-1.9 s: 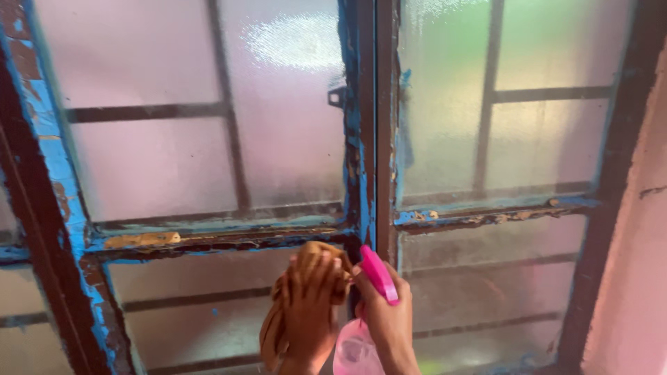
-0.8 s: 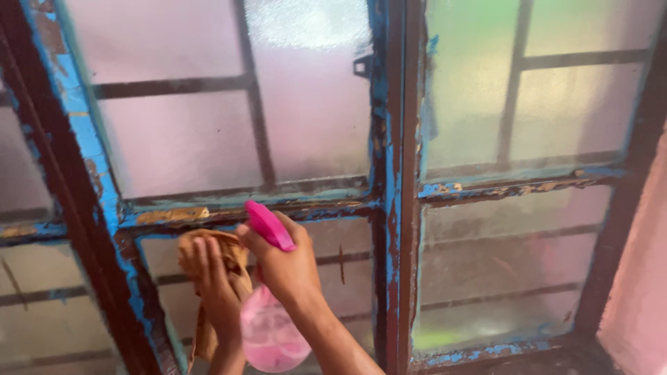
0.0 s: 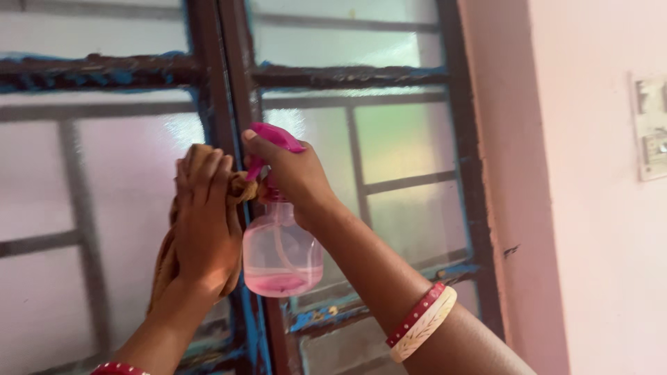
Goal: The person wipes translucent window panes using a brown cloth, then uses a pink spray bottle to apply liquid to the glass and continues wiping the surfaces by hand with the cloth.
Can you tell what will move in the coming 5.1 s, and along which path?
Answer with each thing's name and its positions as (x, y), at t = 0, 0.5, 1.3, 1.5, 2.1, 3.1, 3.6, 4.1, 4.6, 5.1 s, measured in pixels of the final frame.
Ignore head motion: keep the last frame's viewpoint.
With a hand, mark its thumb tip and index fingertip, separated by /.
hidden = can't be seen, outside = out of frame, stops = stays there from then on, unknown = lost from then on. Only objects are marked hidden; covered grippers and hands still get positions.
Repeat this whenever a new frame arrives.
brown cloth: (200, 214) (215, 169) (291, 176) (283, 187) (287, 156) (313, 142) (321, 141) (314, 154) (305, 168) (308, 173)
pink spray bottle: (279, 219) (367, 188) (418, 181) (425, 175) (390, 164) (364, 178) (445, 174) (410, 171) (378, 187) (403, 185)
left hand: (230, 191)/(225, 156) (266, 151)/(267, 122) (308, 166)/(324, 129) (293, 177)/(326, 144) (291, 181)/(299, 141) (326, 153)/(319, 120) (338, 121)/(317, 90) (364, 150)/(362, 118) (319, 161)/(308, 123) (316, 158)/(308, 128)
right hand: (250, 135)/(250, 153) (338, 113)/(332, 128) (391, 125)/(380, 141) (395, 120)/(391, 137) (357, 97)/(351, 113) (356, 97)/(352, 120) (428, 104)/(419, 128) (396, 90)/(388, 114) (366, 120)/(351, 127) (381, 121)/(370, 132)

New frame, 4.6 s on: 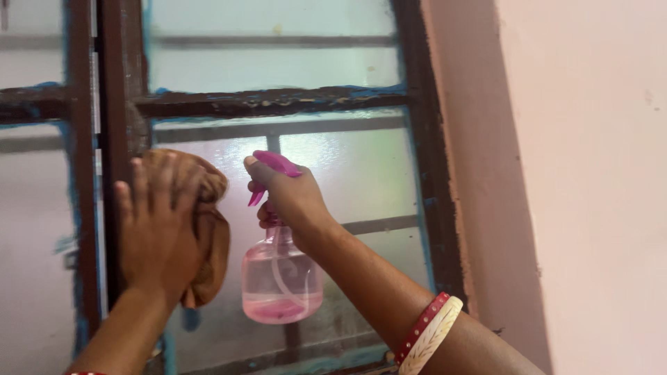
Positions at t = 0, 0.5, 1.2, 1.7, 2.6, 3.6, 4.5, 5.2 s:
brown cloth: (190, 219) (200, 224) (286, 237) (181, 201) hidden (190, 242) (311, 293) (204, 277)
pink spray bottle: (279, 245) (312, 244) (337, 224) (266, 253) (405, 231) (302, 280) (368, 260) (363, 291)
left hand: (211, 209)/(198, 165) (215, 205)/(203, 169) (324, 192)/(314, 144) (195, 183)/(190, 141) (399, 230)/(397, 181) (204, 224)/(201, 183) (346, 243)/(344, 197) (221, 264)/(222, 222)
right hand: (250, 163)/(253, 168) (272, 163)/(275, 174) (303, 137)/(305, 155) (231, 168)/(237, 179) (368, 138)/(370, 165) (266, 197)/(271, 206) (338, 172)/(335, 169) (333, 205)/(329, 212)

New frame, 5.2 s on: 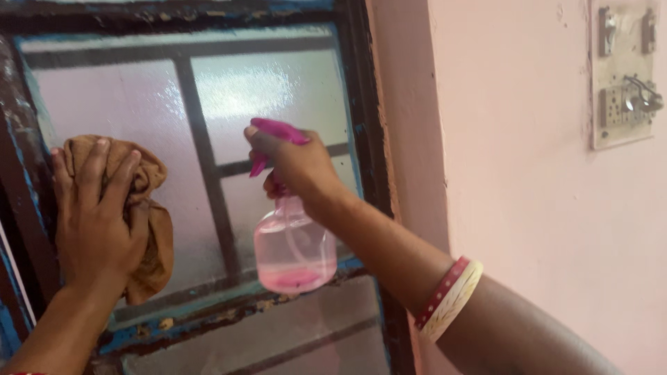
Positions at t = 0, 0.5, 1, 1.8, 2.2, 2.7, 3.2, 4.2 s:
brown cloth: (125, 214) (137, 216) (148, 218) (226, 247) (124, 217) (287, 237) (169, 256) (234, 285)
pink spray bottle: (291, 214) (306, 216) (284, 229) (281, 247) (281, 242) (342, 237) (326, 273) (340, 325)
left hand: (143, 200)/(136, 156) (301, 227)/(301, 178) (172, 204)/(156, 157) (243, 243)/(248, 199) (137, 197)/(117, 154) (296, 234)/(309, 194) (180, 244)/(169, 200) (245, 282)/(259, 237)
right hand: (251, 131)/(254, 141) (265, 131)/(268, 136) (236, 148)/(245, 169) (241, 163)/(251, 181) (234, 155)/(244, 177) (309, 156)/(308, 170) (295, 199)/(297, 216) (307, 246)/(312, 266)

